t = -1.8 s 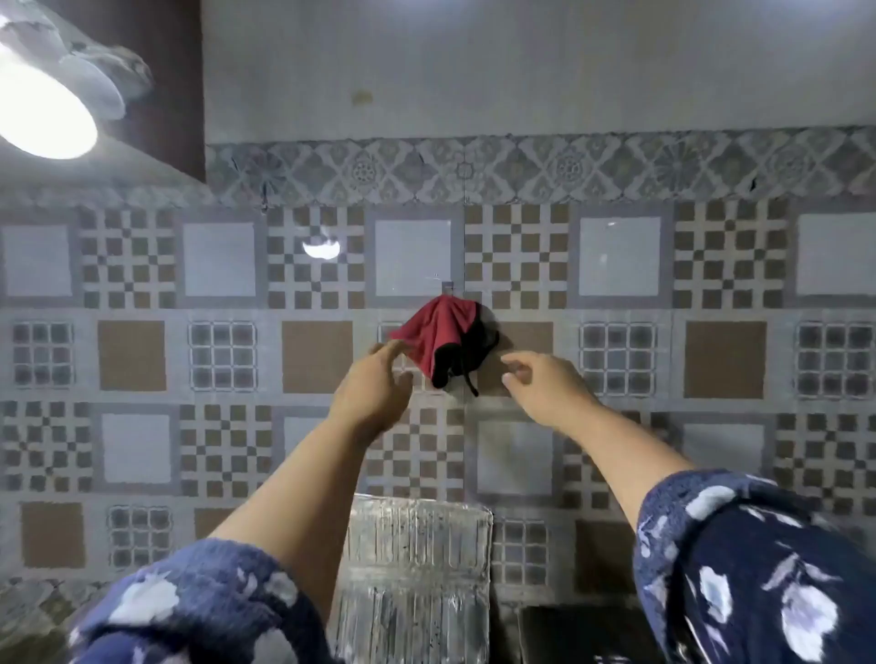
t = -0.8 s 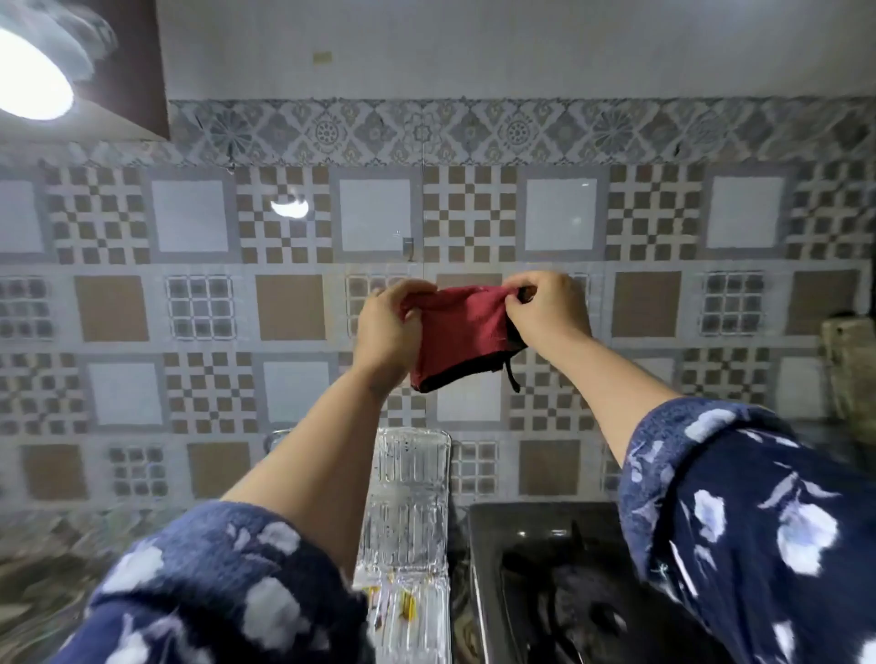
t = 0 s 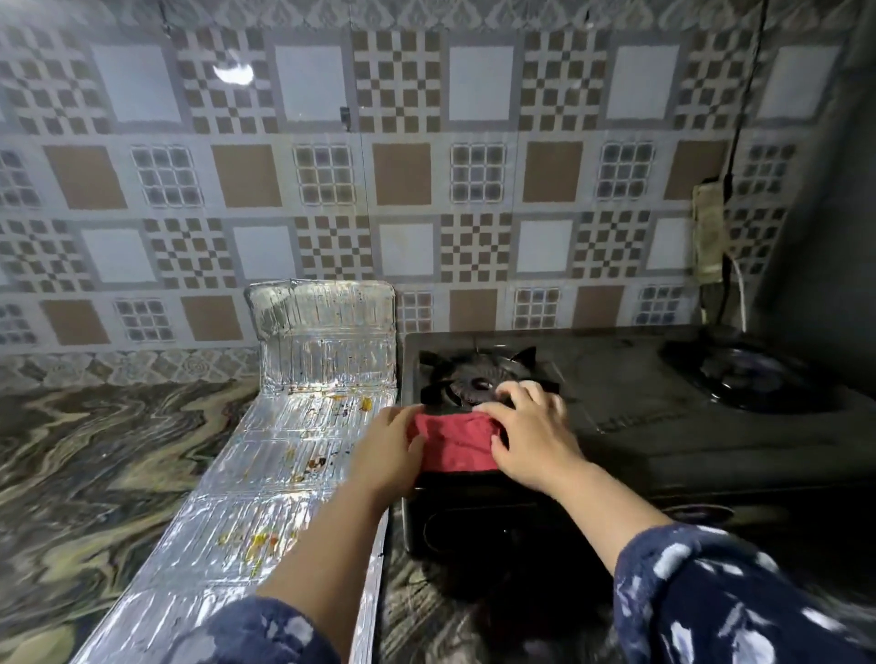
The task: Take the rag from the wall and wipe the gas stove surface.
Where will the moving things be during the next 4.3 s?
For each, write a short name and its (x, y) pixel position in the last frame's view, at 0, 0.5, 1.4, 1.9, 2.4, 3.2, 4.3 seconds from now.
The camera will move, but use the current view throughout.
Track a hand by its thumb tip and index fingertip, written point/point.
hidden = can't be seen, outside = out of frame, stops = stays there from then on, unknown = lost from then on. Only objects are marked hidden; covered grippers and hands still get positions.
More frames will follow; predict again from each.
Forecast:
red rag with black trim: (457, 442) (445, 451) (573, 442) (614, 415) (674, 398) (850, 429) (825, 443)
left hand: (422, 434)/(422, 408) (407, 444)/(413, 434) (482, 428)/(496, 430) (565, 401)/(575, 402) (609, 405)/(622, 406) (782, 423)/(798, 423) (738, 422)/(755, 422)
right hand: (493, 436)/(476, 410) (433, 466)/(424, 433) (544, 444)/(556, 415) (578, 421)/(574, 394) (642, 397)/(646, 374) (817, 424)/(831, 403) (783, 435)/(793, 414)

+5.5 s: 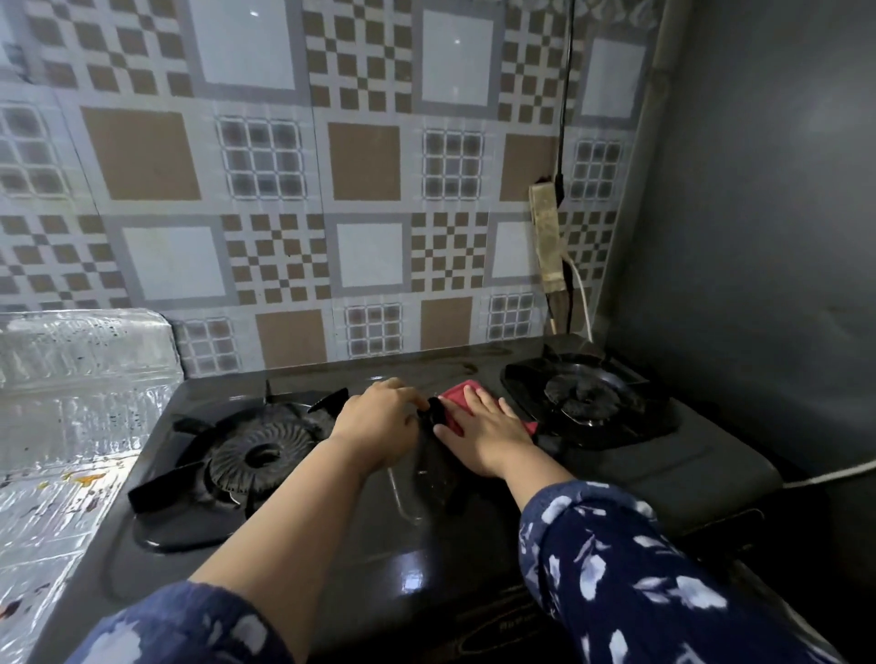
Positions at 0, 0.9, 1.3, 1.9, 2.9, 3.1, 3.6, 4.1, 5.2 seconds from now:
red rag with black trim: (469, 412) (445, 356) (438, 356) (463, 353) (468, 352) (426, 361) (433, 385) (365, 382) (390, 432)
left hand: (411, 411)/(430, 401) (407, 363)/(414, 349) (408, 345)/(410, 332) (438, 347)/(439, 332) (420, 353)/(421, 335) (401, 364)/(399, 345) (351, 375)/(350, 350) (301, 378)/(299, 354) (245, 428)/(259, 407)
right hand: (436, 425)/(441, 394) (414, 362)/(413, 353) (418, 342)/(435, 333) (457, 358)/(455, 341) (469, 352)/(465, 337) (412, 365)/(425, 352) (425, 364)/(443, 347) (346, 374)/(335, 354) (377, 431)/(362, 409)

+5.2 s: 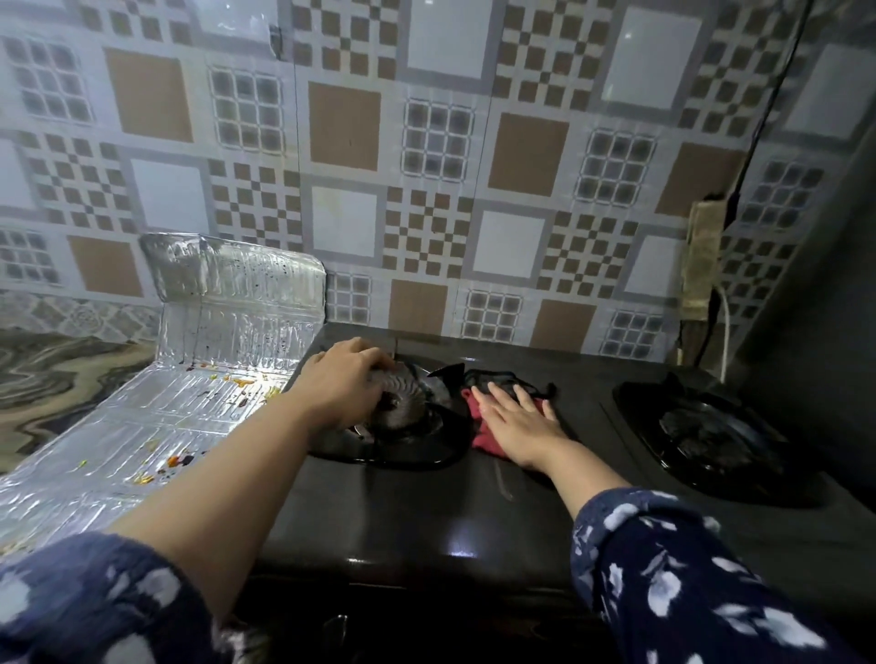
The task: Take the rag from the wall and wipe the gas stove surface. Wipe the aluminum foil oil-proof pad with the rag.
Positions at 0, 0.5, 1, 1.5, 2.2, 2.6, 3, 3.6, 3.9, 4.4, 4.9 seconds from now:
red rag with black trim: (497, 413) (459, 351) (407, 344) (361, 340) (497, 403) (483, 497) (337, 573) outside outside outside outside
left hand: (384, 373)/(396, 359) (373, 349)/(377, 336) (359, 342)/(340, 323) (370, 347)/(355, 330) (406, 412)/(404, 401) (382, 496)/(392, 475) (264, 604)/(287, 544) outside outside outside outside
right hand: (486, 409)/(474, 385) (447, 347)/(429, 340) (394, 344)/(378, 330) (344, 337)/(329, 328) (481, 395)/(481, 378) (461, 492)/(470, 454) (308, 571)/(313, 507) outside outside outside outside

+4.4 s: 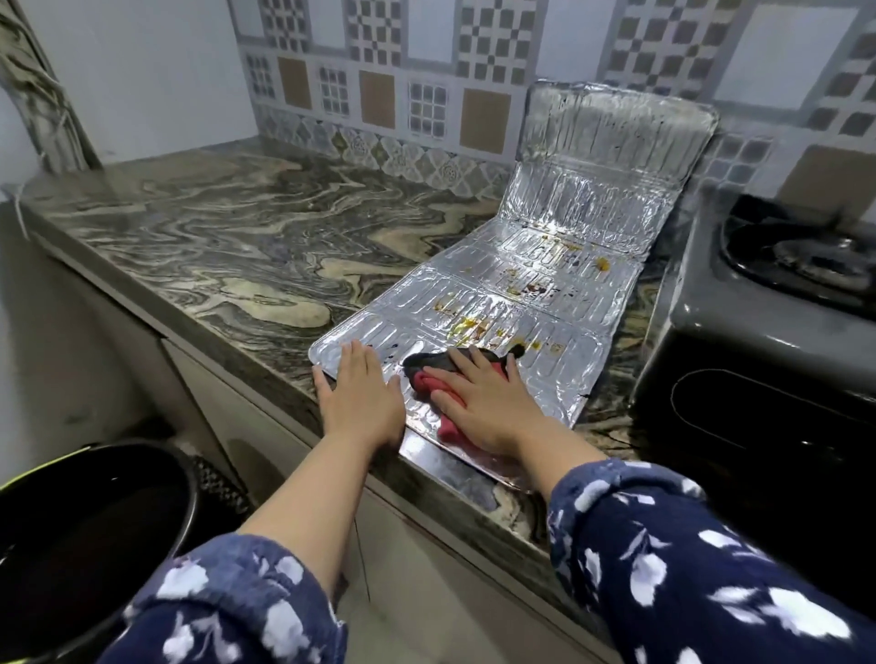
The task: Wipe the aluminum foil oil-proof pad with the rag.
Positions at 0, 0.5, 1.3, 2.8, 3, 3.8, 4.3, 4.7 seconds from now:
red rag with black trim: (454, 392) (443, 354) (394, 319) (436, 355) (433, 351) (472, 267) (453, 326) (506, 317)
left hand: (392, 372)/(366, 341) (339, 343)/(321, 311) (335, 346)/(325, 314) (349, 343)/(348, 310) (383, 312)/(376, 289) (392, 306)/(392, 280) stops
right hand: (434, 390)/(425, 362) (422, 350)/(426, 324) (374, 316)/(368, 298) (413, 348)/(423, 323) (410, 341)/(418, 321) (454, 258)/(461, 247) (430, 320)/(440, 299) (482, 308)/(495, 290)

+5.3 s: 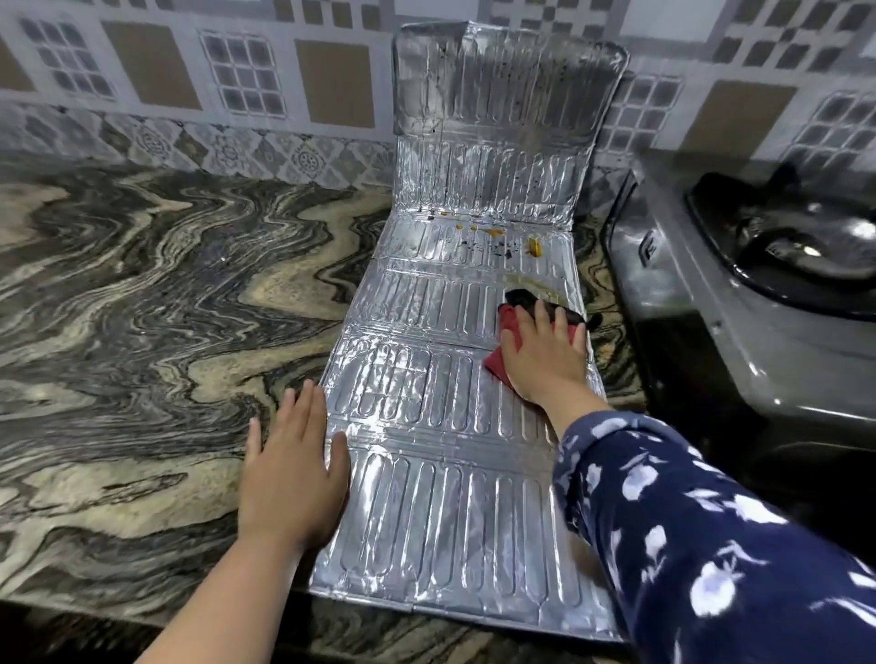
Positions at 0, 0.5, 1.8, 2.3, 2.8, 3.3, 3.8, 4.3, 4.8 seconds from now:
red rag with black trim: (531, 337) (522, 437) (500, 312) (504, 344) (480, 294) (534, 342) (416, 384) (449, 329) (500, 388)
ribbed aluminum foil pad: (465, 304) (465, 304) (458, 298) (453, 304) (447, 302) (445, 319) (438, 340) stops
left hand: (338, 425)/(315, 378) (337, 427)/(315, 382) (385, 321)/(358, 280) (382, 327)/(352, 280) (376, 333)/(351, 279) (368, 356)/(339, 294) (342, 376)/(319, 304) (344, 381)/(318, 322) (303, 391)/(281, 351)
right hand: (508, 329)/(522, 303) (487, 441)/(493, 387) (472, 305)/(486, 275) (476, 334)/(490, 303) (454, 283)/(466, 259) (508, 331)/(525, 303) (390, 373)/(386, 340) (420, 319)/(432, 293) (471, 382)/(471, 336)

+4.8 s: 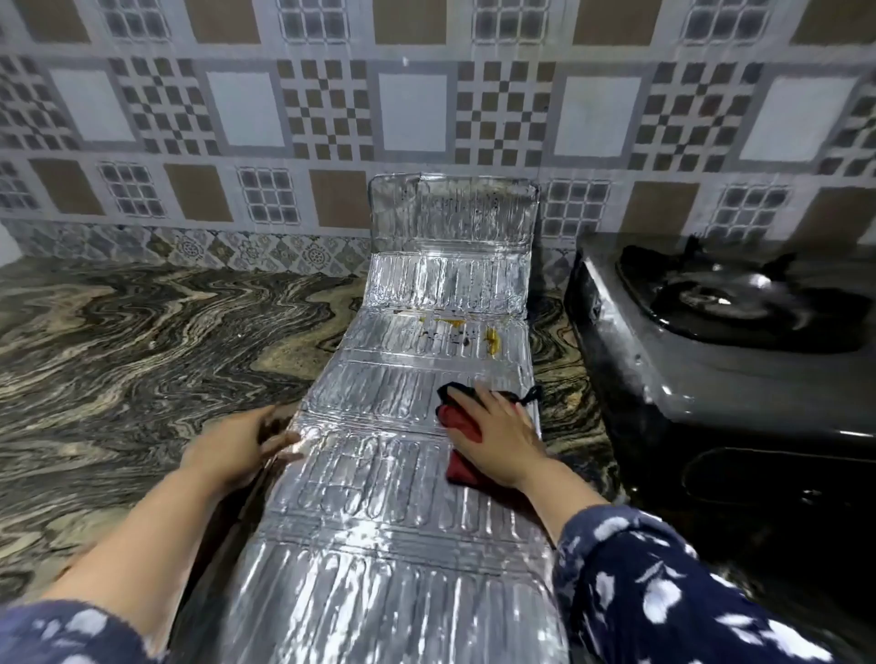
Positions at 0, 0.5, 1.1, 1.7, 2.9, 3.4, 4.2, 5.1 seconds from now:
red rag with black trim: (476, 431) (487, 438) (484, 506) (476, 505) (375, 368) (456, 356) (503, 411) (471, 398)
ribbed aluminum foil pad: (422, 397) (421, 406) (404, 445) (440, 372) stops
left hand: (302, 439)/(285, 406) (289, 473)/(280, 443) (235, 555)/(233, 520) (342, 484)/(338, 449) (347, 389)/(329, 364) (347, 389)/(328, 363) (364, 392)/(353, 363) (398, 393)/(379, 363)
right hand: (449, 425)/(449, 387) (522, 446)/(513, 420) (506, 527)/(515, 489) (437, 498)/(462, 451) (356, 362)/(346, 347) (434, 349)/(437, 330) (489, 384)/(487, 365) (455, 413)/(440, 398)

